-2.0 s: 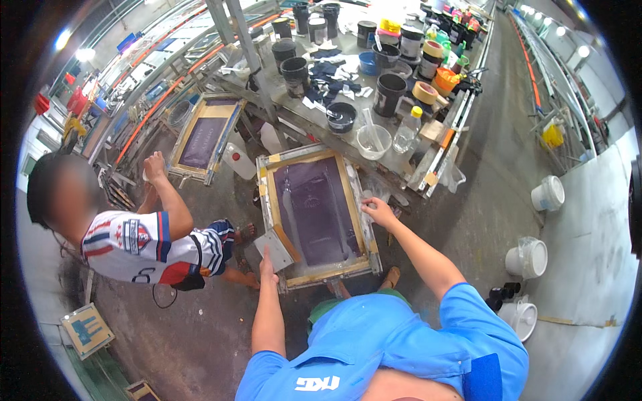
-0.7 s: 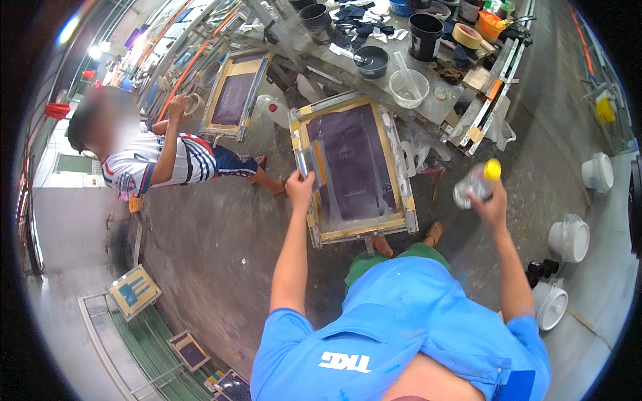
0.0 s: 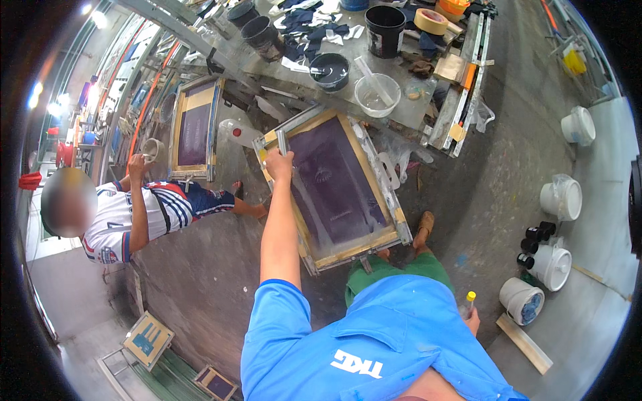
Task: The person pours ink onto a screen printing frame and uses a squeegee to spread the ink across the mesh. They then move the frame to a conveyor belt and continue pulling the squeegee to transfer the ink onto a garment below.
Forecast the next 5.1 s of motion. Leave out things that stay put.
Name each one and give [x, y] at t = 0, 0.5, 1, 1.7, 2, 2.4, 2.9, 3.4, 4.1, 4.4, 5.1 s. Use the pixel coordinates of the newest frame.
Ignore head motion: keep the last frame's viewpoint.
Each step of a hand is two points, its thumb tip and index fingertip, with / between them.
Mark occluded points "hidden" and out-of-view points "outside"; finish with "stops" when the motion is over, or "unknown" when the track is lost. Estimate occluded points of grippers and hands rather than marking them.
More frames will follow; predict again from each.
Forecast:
metal-handled squeegee: [283, 145] [323, 128] [332, 170] [354, 264] [326, 213] [304, 148] [306, 192] [330, 238] [357, 246] [350, 253] [340, 149]
clear plastic bottle with yellow cap: [466, 308] [466, 297] [470, 276] [474, 229] [487, 246] [491, 282] [480, 263] [486, 246] [483, 237] [492, 245] [495, 267]
left hand: [290, 153]/[283, 155] [322, 140]/[316, 134] [320, 177]/[320, 170] [348, 275]/[355, 261] [318, 224]/[324, 213] [299, 159]/[299, 146] [309, 203]/[302, 203] [326, 255]/[324, 242] [353, 256]/[357, 243] [344, 266]/[349, 251] [343, 162]/[336, 159]
right hand: [456, 314]/[467, 309] [456, 302]/[470, 293] [466, 278]/[479, 271] [469, 233]/[478, 218] [481, 248]/[492, 237] [485, 282]/[499, 274] [479, 260]/[493, 252] [482, 246]/[493, 237] [479, 239]/[490, 227] [488, 245]/[499, 235] [491, 266]/[504, 259]

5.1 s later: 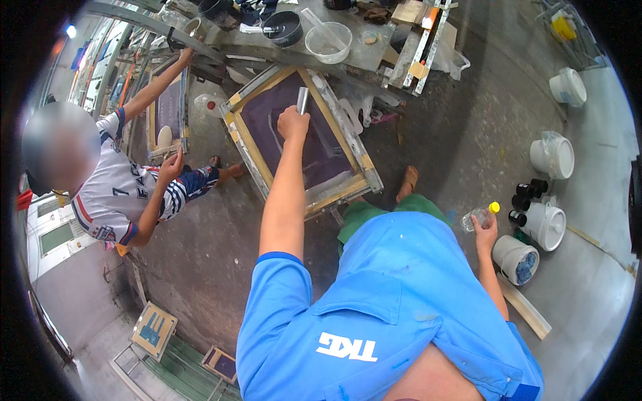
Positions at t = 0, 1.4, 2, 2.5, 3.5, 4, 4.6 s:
metal-handled squeegee: [302, 102] [263, 153] [306, 157] [291, 199] [279, 193] [285, 195] [273, 193]
clear plastic bottle with yellow cap: [478, 218] [472, 196] [470, 207] [465, 175] [375, 167] [372, 167] [375, 172]
left hand: [306, 115]/[299, 113] [267, 164]/[263, 163] [297, 169]/[301, 154] [291, 213]/[288, 213] [288, 201]/[284, 204] [289, 200]/[287, 199] [283, 200]/[280, 202]
right hand: [474, 217]/[487, 210] [466, 195]/[478, 185] [465, 206]/[478, 197] [458, 181]/[472, 163] [383, 178]/[371, 158] [374, 183]/[373, 167] [378, 181]/[378, 169]

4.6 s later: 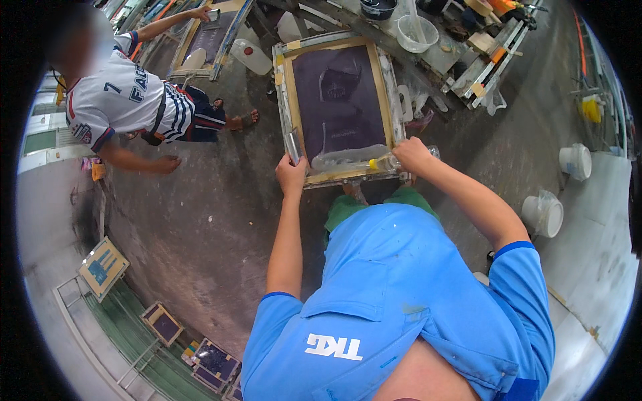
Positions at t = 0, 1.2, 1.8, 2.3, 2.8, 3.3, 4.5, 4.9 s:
metal-handled squeegee: [294, 146] [297, 155] [359, 147] [303, 152] [298, 153] [349, 140] [353, 151] [323, 161]
clear plastic bottle with yellow cap: [399, 160] [454, 31] [464, 72] [412, 151] [398, 156] [442, 116] [456, 27] [456, 27]
left hand: [302, 156]/[297, 158] [308, 161]/[302, 165] [363, 154]/[356, 156] [309, 157]/[303, 158] [306, 159]/[300, 161] [356, 148]/[349, 150] [351, 156]/[343, 156] [319, 173]/[314, 161]
right hand: [400, 170]/[404, 159] [445, 29]/[461, 21] [457, 79]/[463, 58] [417, 163]/[413, 143] [404, 166]/[405, 148] [439, 133]/[436, 101] [474, 94]/[478, 83] [469, 175]/[470, 164]

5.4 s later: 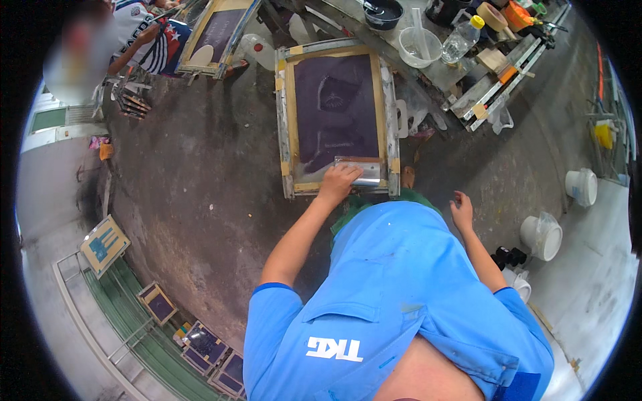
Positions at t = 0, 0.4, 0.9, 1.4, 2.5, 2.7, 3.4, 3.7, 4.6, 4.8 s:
metal-handled squeegee: [359, 171] [291, 162] [367, 151] [292, 155] [300, 148] [294, 147] [291, 155] [330, 151] [336, 151] [363, 151]
clear plastic bottle with yellow cap: [461, 40] [461, 40] [461, 40] [461, 40] [396, 176] [383, 172] [397, 180] [406, 169] [470, 101] [432, 132]
left hand: [348, 183]/[359, 169] [296, 174]/[290, 174] [370, 161]/[365, 163] [301, 163]/[296, 165] [303, 154]/[299, 161] [299, 153]/[294, 157] [296, 163]/[292, 164] [333, 159]/[328, 159] [340, 161]/[334, 165] [364, 159]/[359, 162]
right hand: [452, 202]/[456, 192] [455, 209]/[459, 201] [457, 196]/[459, 189] [469, 51]/[494, 42] [397, 188]/[405, 164] [386, 187]/[399, 170] [402, 191]/[406, 169] [412, 183]/[411, 155] [459, 116]/[468, 84] [432, 153]/[430, 116]

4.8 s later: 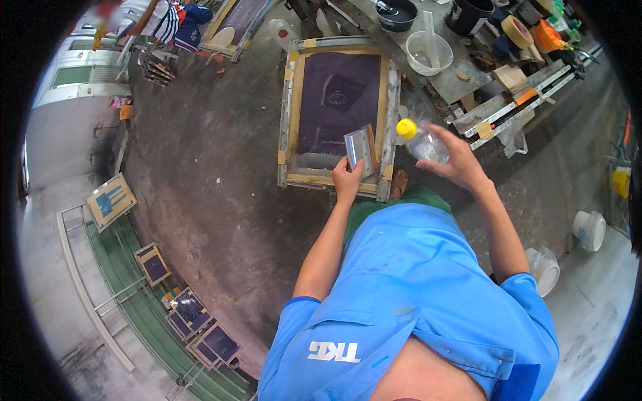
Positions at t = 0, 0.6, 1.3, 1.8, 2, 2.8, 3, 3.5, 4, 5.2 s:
purple mesh screen printing frame: [338, 112] [338, 112] [338, 112] [338, 112] [338, 112] [338, 112] [342, 112] [341, 120] [236, 135] [170, 70]
metal-handled squeegee: [360, 151] [294, 150] [287, 146] [356, 149] [331, 150] [294, 142] [288, 143] [289, 152] [215, 185] [164, 122]
clear plastic bottle with yellow cap: [423, 143] [371, 175] [390, 174] [448, 130] [473, 67] [478, 53] [478, 53] [478, 53] [478, 53] hidden
left hand: [359, 160]/[354, 162] [296, 156]/[294, 158] [292, 153]/[286, 155] [354, 160]/[347, 163] [333, 158]/[327, 161] [291, 148]/[290, 153] [280, 143]/[281, 150] [280, 147]/[289, 150] [202, 187]/[214, 186] [155, 123]/[164, 127]
right hand: [422, 166]/[426, 126] [374, 190]/[384, 172] [393, 188]/[399, 167] [440, 147]/[451, 110] [462, 77]/[480, 57] [402, 131]/[410, 109] [406, 129]/[423, 114] [416, 119]/[420, 115] [291, 102]/[296, 95] [190, 42]/[193, 42]

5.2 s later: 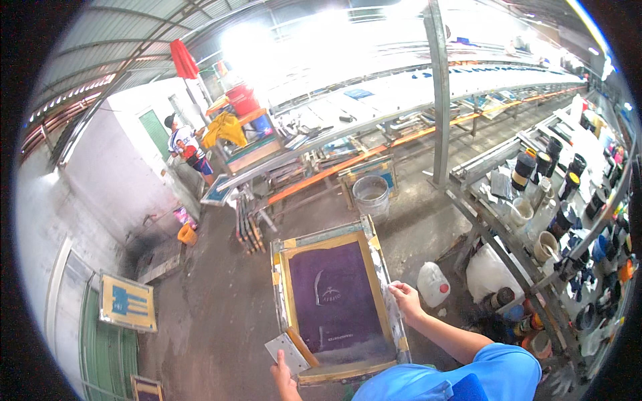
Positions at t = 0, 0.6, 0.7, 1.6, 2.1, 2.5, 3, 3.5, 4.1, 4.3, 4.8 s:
purple mesh screen printing frame: [336, 301] [383, 187] [395, 178] [445, 138] [479, 126] [497, 114] [510, 108] [526, 104] [538, 97] [541, 96] [548, 97]
metal-handled squeegee: [291, 352] [329, 198] [342, 186] [409, 138] [449, 126] [469, 113] [486, 108] [505, 103] [522, 97] [525, 95] [534, 97]
left hand: [280, 349]/[284, 353] [322, 190]/[324, 197] [337, 179]/[337, 186] [406, 132]/[406, 138] [449, 119]/[449, 126] [466, 108]/[467, 113] [485, 103]/[485, 108] [503, 98]/[502, 102] [520, 93]/[520, 97] [524, 92]/[524, 96] [532, 93]/[532, 97]
right hand: [391, 286]/[390, 286] [428, 206]/[428, 206] [433, 200]/[433, 201] [468, 154]/[468, 156] [500, 134]/[500, 136] [515, 122]/[516, 124] [527, 116]/[526, 117] [540, 110]/[539, 111] [551, 104]/[550, 105] [554, 104]/[553, 105] [558, 103]/[558, 104]

